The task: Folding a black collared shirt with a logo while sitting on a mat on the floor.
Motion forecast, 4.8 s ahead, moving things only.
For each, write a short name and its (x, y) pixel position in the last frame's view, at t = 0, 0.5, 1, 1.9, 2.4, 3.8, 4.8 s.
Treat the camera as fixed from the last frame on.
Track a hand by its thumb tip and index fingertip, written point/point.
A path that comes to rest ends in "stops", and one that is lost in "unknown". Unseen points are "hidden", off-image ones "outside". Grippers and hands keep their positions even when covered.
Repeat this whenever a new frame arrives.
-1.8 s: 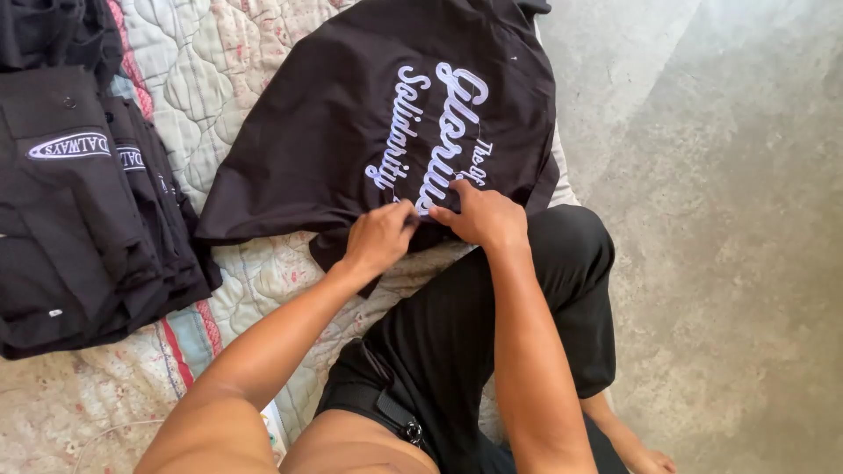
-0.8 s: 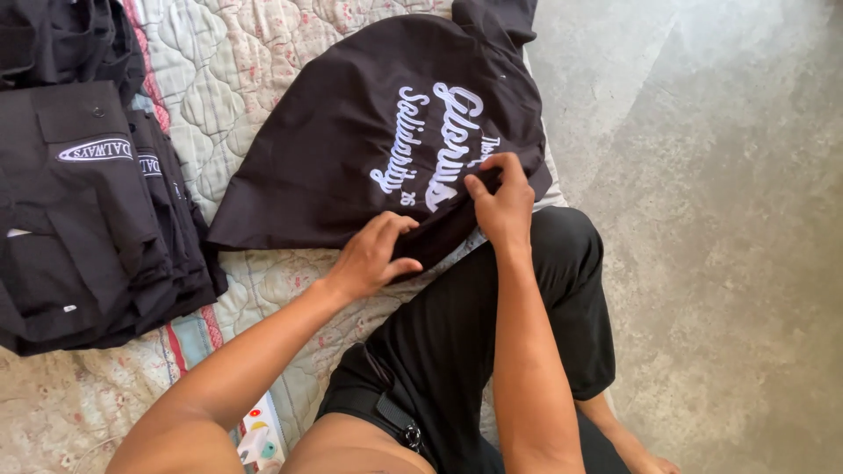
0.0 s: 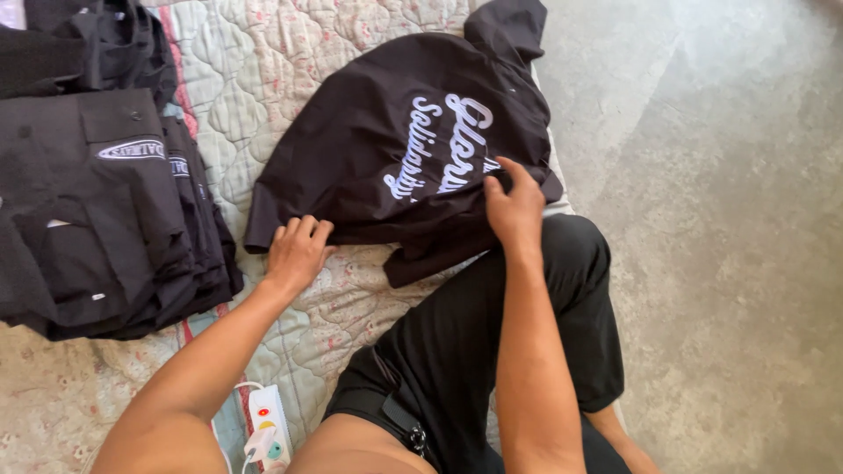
black collared shirt with white lettering: (411, 145) (417, 146) (547, 145) (763, 372) (766, 376) (786, 366) (769, 375)
left hand: (332, 251)/(326, 230) (319, 252)/(329, 241) (413, 218)/(395, 219) (648, 278)/(644, 277) (593, 288)/(614, 268) (628, 262)/(628, 250) (590, 257)/(607, 247)
right hand: (490, 178)/(497, 159) (546, 169)/(565, 129) (703, 227)/(726, 186) outside (679, 453)/(733, 446) outside outside

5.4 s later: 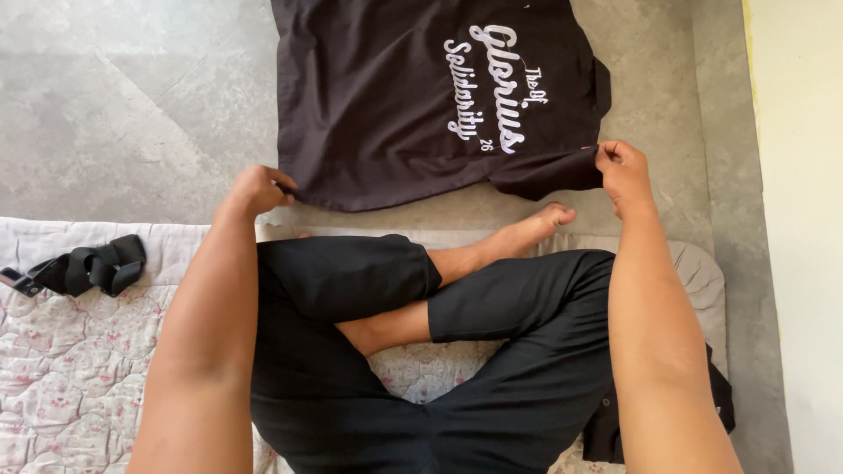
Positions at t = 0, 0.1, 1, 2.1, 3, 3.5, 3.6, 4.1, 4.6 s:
black collared shirt with white lettering: (435, 95) (436, 92) (429, 90) (422, 93) (429, 112) (429, 107) (429, 106) (427, 103) (426, 99)
left hand: (294, 200)/(294, 187) (283, 182)/(281, 175) (289, 151)/(281, 152) (279, 136)/(276, 135) (275, 171)/(264, 164) (277, 140)/(274, 135) (277, 140)/(274, 132) (277, 136)/(267, 125) (361, 162)/(338, 123)
right hand: (597, 149)/(592, 150) (600, 151)/(592, 155) (583, 147)/(590, 139) (589, 131)/(593, 124) (588, 163)/(591, 155) (578, 130)/(579, 133) (576, 135)/(578, 128) (576, 137)/(576, 134) (562, 143)/(590, 119)

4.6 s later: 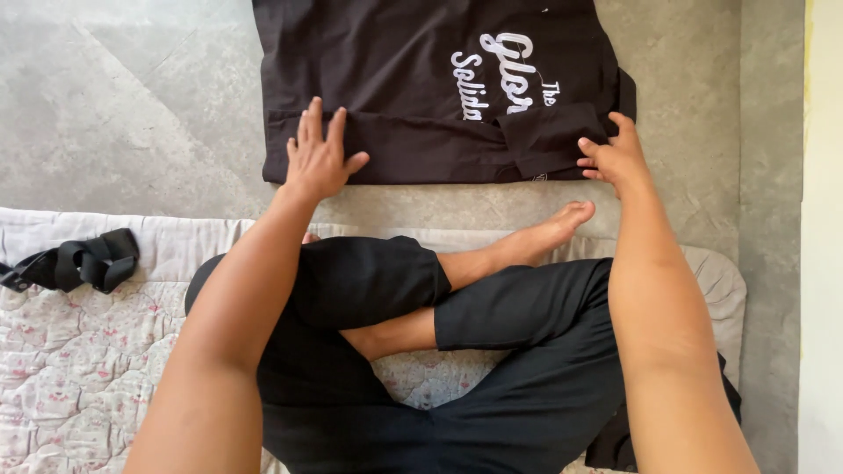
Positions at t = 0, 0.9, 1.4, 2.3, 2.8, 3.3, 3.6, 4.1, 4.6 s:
black collared shirt with white lettering: (437, 90) (423, 106) (423, 105) (425, 103) (424, 105) (423, 105) (422, 100) (415, 108) (429, 126)
left hand: (365, 158)/(339, 115) (372, 182)/(360, 126) (490, 151)/(475, 147) (505, 171)/(502, 136) (508, 172)/(501, 140) (499, 173)/(494, 140) (447, 181)/(427, 124) (319, 188)/(302, 132) (320, 186)/(304, 155)
right hand: (585, 142)/(619, 116) (590, 166)/(590, 164) (571, 162)/(578, 147) (567, 150)/(575, 124) (560, 140)/(562, 112) (493, 164)/(491, 133) (478, 172)/(491, 131) (478, 181)/(491, 136) (489, 209)/(504, 160)

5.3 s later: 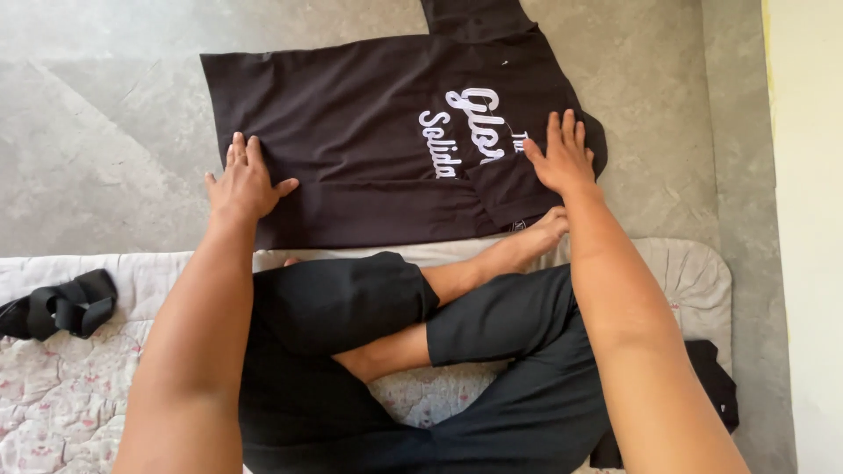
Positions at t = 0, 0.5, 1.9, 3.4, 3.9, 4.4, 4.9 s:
black collared shirt with white lettering: (406, 142) (406, 142) (403, 140) (410, 170) stops
left hand: (293, 182)/(253, 140) (268, 160)/(237, 140) (206, 75)/(207, 82) (233, 159)/(213, 135) (242, 167)/(221, 131) (249, 169)/(220, 130) (251, 167)/(225, 128)
right hand: (524, 139)/(554, 117) (528, 140)/(556, 121) (559, 36)/(560, 30) (558, 130)/(563, 122) (555, 121)/(556, 112) (532, 186)/(512, 175) (489, 192)/(482, 186)

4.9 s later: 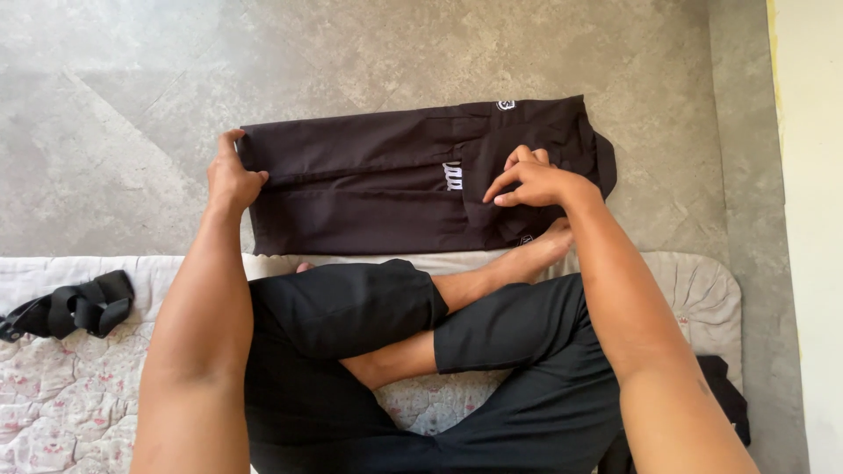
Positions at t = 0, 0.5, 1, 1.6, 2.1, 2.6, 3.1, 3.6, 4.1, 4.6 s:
left hand: (263, 174)/(240, 136) (260, 168)/(260, 150) (256, 168)/(255, 154) (266, 183)/(262, 164) (324, 181)/(303, 131) (325, 183)/(289, 128) (325, 183)/(272, 127) (325, 182)/(268, 124) (469, 165)/(449, 112) (337, 152)/(308, 115)
right hand: (494, 203)/(488, 197) (551, 135)/(552, 124) (550, 129)/(551, 108) (547, 166)/(528, 152) (509, 155)/(488, 110) (476, 155)/(477, 122) (498, 145)/(530, 105) (448, 168)/(464, 118) (457, 175)/(464, 114) (451, 176)/(467, 118)

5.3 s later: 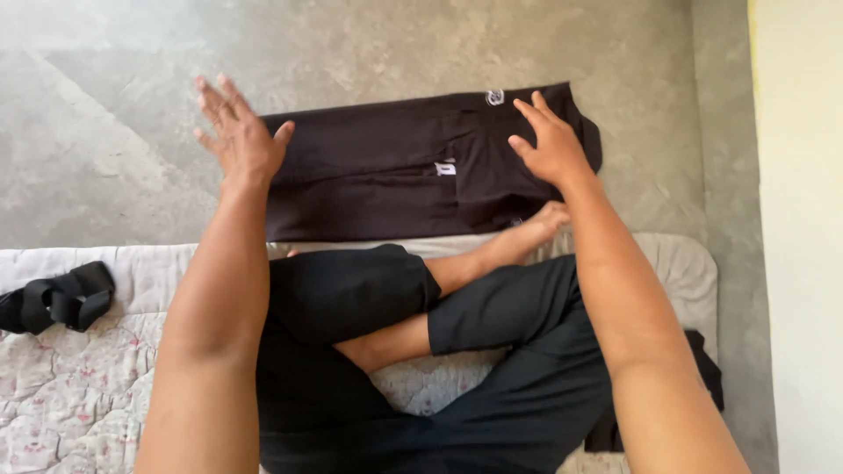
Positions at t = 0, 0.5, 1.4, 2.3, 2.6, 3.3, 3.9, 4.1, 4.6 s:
black collared shirt with white lettering: (419, 166) (419, 166) (432, 154) (430, 148) (435, 143) (438, 142) (462, 153) stops
left hand: (296, 130)/(223, 82) (458, 228)/(481, 191) (461, 154)/(462, 150) (464, 162)/(468, 131) (470, 159)/(470, 129) (462, 175)/(466, 153) (451, 182)/(453, 142) (407, 174)/(395, 124) (297, 169)/(256, 156)
right hand: (512, 141)/(517, 102) (572, 197)/(561, 165) (548, 169)/(538, 157) (543, 148)/(540, 134) (534, 138)/(537, 115) (498, 157)/(505, 125) (494, 161)/(503, 127) (519, 156)/(532, 120) (505, 190)/(508, 143)

